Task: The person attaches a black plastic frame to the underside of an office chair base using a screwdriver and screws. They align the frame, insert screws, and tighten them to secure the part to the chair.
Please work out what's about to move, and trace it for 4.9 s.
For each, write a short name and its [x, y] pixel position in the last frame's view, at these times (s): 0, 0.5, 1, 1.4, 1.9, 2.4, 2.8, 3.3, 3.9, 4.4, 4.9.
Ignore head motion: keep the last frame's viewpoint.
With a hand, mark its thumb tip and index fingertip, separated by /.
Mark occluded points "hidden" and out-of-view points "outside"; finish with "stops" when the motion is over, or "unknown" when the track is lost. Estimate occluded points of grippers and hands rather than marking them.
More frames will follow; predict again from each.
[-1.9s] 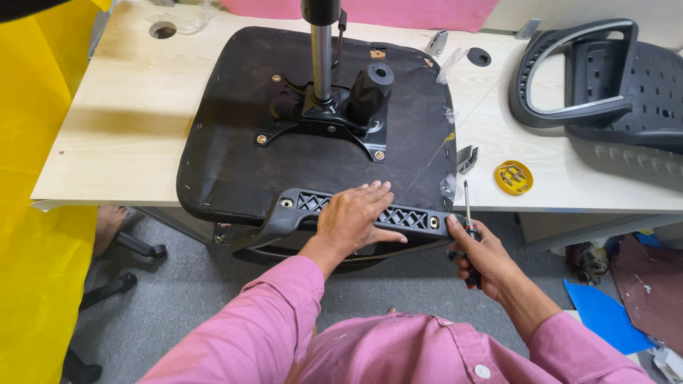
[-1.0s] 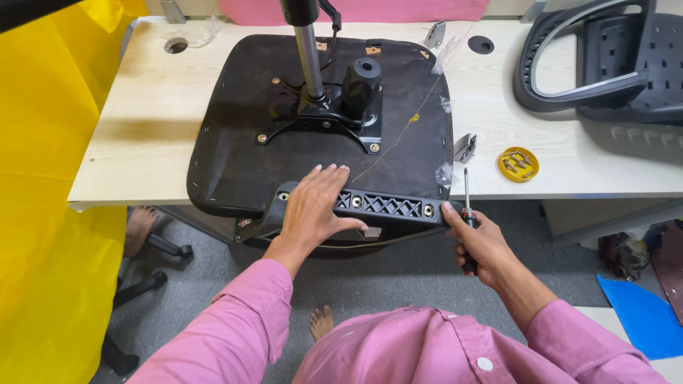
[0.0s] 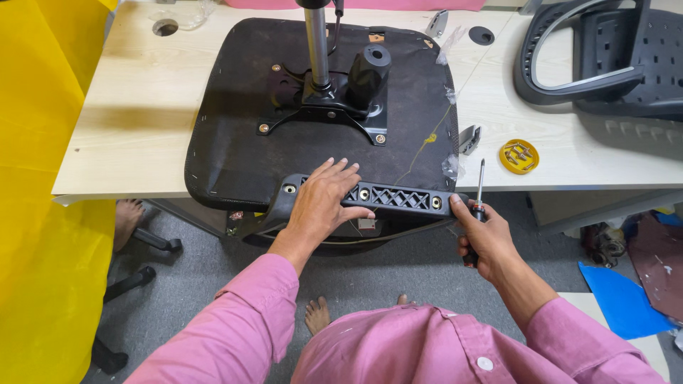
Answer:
black plastic armrest frame with lattice bracket: [364, 204] [363, 200] [360, 199] [363, 199] [362, 199] [362, 201] [366, 202] [383, 198] [399, 185] stops
screwdriver with black and red handle: [477, 211] [475, 213] [472, 210] [468, 208] [472, 210] [472, 211] [474, 211] [515, 207] [581, 200] [576, 183] [562, 171]
left hand: [371, 220]/[359, 177] [371, 216]/[359, 174] [367, 218]/[360, 175] [371, 217]/[364, 174] [368, 218]/[362, 175] [368, 220]/[362, 176] [396, 219]/[378, 172] [430, 212]/[396, 163] [521, 163]/[524, 148] [507, 157]/[515, 150] [522, 159]/[518, 151]
right hand: [453, 198]/[460, 207] [455, 198]/[460, 206] [449, 197]/[462, 200] [440, 196]/[458, 198] [461, 193]/[457, 206] [458, 196]/[457, 205] [459, 197]/[460, 203] [495, 198]/[502, 198] [553, 195]/[557, 206] [551, 176]/[552, 190] [541, 167]/[538, 177]

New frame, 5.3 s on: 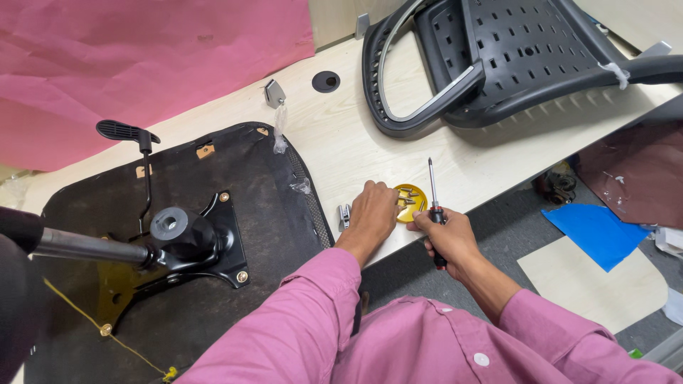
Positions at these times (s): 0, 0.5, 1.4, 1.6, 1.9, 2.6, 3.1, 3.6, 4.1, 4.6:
screwdriver with black and red handle: [435, 212] [424, 206] [399, 168] [372, 171] [344, 190] [335, 251] [320, 266] [316, 285] [318, 302] [314, 295]
small metal screw: hidden hidden [363, 178] [342, 187] [314, 216] [312, 333] [315, 323] [321, 318] stops
left hand: [400, 210]/[391, 202] [396, 207]/[397, 201] [363, 179]/[355, 179] [339, 189]/[335, 188] [322, 213]/[311, 209] [315, 332]/[287, 320] [321, 325]/[286, 301] [274, 334]/outside [292, 298]/[273, 329] [272, 304]/[265, 353]
right hand: [416, 215]/[417, 220] [406, 211]/[405, 214] [378, 172]/[384, 180] [353, 182]/[358, 185] [334, 208]/[337, 212] [329, 277]/[332, 277] [316, 294]/[318, 292] [319, 314]/[316, 310] [328, 329]/[325, 315] [322, 325]/[324, 300]

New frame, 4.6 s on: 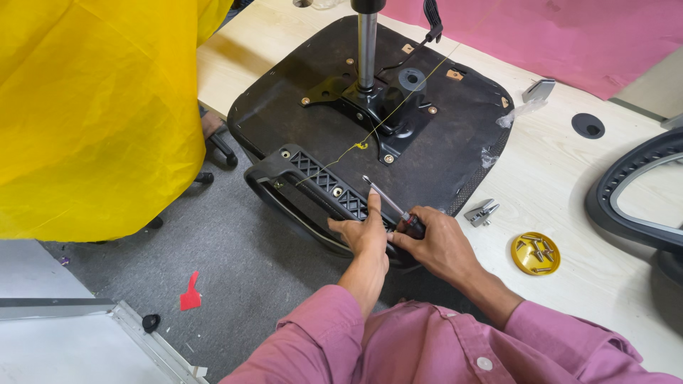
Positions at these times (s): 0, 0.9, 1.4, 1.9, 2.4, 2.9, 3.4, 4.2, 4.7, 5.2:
black plastic armrest frame with lattice bracket: [329, 203] [329, 202] [327, 202] [329, 202] [327, 202] [328, 202] [327, 202] [325, 202] [332, 201] [323, 219]
screwdriver with black and red handle: [407, 219] [403, 222] [405, 225] [403, 222] [403, 225] [404, 225] [405, 223] [409, 223] [429, 236] [426, 241]
left hand: [375, 195]/[333, 218] [372, 195]/[328, 212] [369, 194]/[327, 213] [370, 194]/[327, 212] [369, 193]/[326, 212] [371, 194]/[327, 212] [370, 195]/[327, 214] [376, 202]/[330, 214] [383, 209]/[366, 211] [380, 248]/[366, 242]
right hand: [391, 238]/[407, 230] [388, 240]/[403, 228] [389, 239]/[394, 228] [390, 237]/[402, 229] [391, 242]/[409, 234] [391, 242]/[395, 228] [392, 243]/[410, 234] [385, 245]/[403, 239] [391, 248]/[413, 250] [387, 253]/[414, 257]

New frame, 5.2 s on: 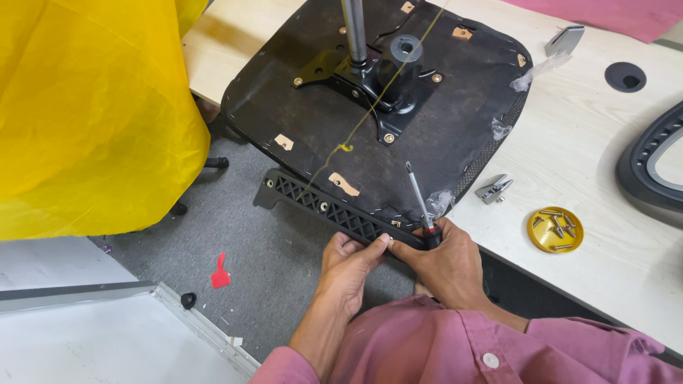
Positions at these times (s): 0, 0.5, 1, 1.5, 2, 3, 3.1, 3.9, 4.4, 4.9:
black plastic armrest frame with lattice bracket: [322, 210] [328, 193] stops
screwdriver with black and red handle: [430, 228] [452, 217] [415, 214] [459, 192] [458, 212] [418, 213] [411, 219] [411, 212] [402, 216] [405, 214]
left hand: [383, 238]/[370, 231] [392, 227]/[369, 215] [381, 216]/[371, 225] [385, 194]/[310, 206] [384, 191]/[312, 196] [375, 179]/[308, 189] stops
right hand: [388, 245]/[418, 245] [406, 229]/[428, 234] [404, 233]/[410, 214] [427, 200]/[437, 201] [431, 219]/[435, 220] [405, 226]/[407, 213] [403, 229]/[406, 218] [399, 228]/[397, 209] [400, 231]/[402, 220] [394, 228]/[411, 218]

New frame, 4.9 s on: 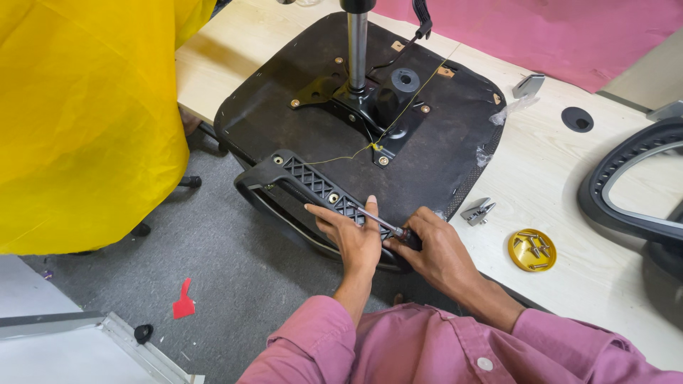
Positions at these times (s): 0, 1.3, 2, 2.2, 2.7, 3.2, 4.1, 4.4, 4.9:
screwdriver with black and red handle: [401, 233] [432, 193] [419, 206] [405, 210] [403, 221] [408, 219] [412, 210] [411, 209] [413, 204]
left hand: [375, 201]/[306, 209] [379, 209]/[306, 203] [385, 215]/[318, 217] stops
right hand: [391, 246]/[406, 237] [439, 201]/[456, 160] [414, 209]/[421, 155] [405, 223]/[397, 167] [392, 238]/[393, 183] [404, 238]/[394, 189] [406, 222]/[397, 170] [413, 223]/[405, 179] [410, 222]/[400, 166]

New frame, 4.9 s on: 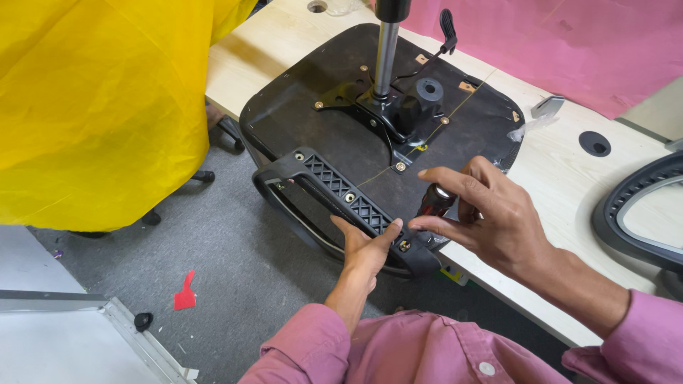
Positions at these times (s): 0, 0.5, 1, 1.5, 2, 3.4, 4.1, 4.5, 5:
screwdriver with black and red handle: [430, 209] [429, 214] [426, 209] [430, 220] [429, 215] [510, 238] [567, 302] [550, 263] [556, 266]
left hand: [399, 223]/[332, 216] [399, 222]/[333, 213] [400, 223]/[334, 213] [399, 226]/[336, 212] [398, 224]/[333, 210] [399, 223]/[338, 217] [530, 250]/[530, 244] [530, 264]/[531, 257] [533, 256]/[531, 253]
right hand: [425, 226]/[421, 171] [427, 233]/[424, 171] [437, 232]/[429, 173] [431, 242]/[424, 184] [421, 234]/[410, 184] [520, 198]/[526, 213] [553, 269]/[553, 272] [534, 263]/[540, 272] [540, 262]/[543, 270]

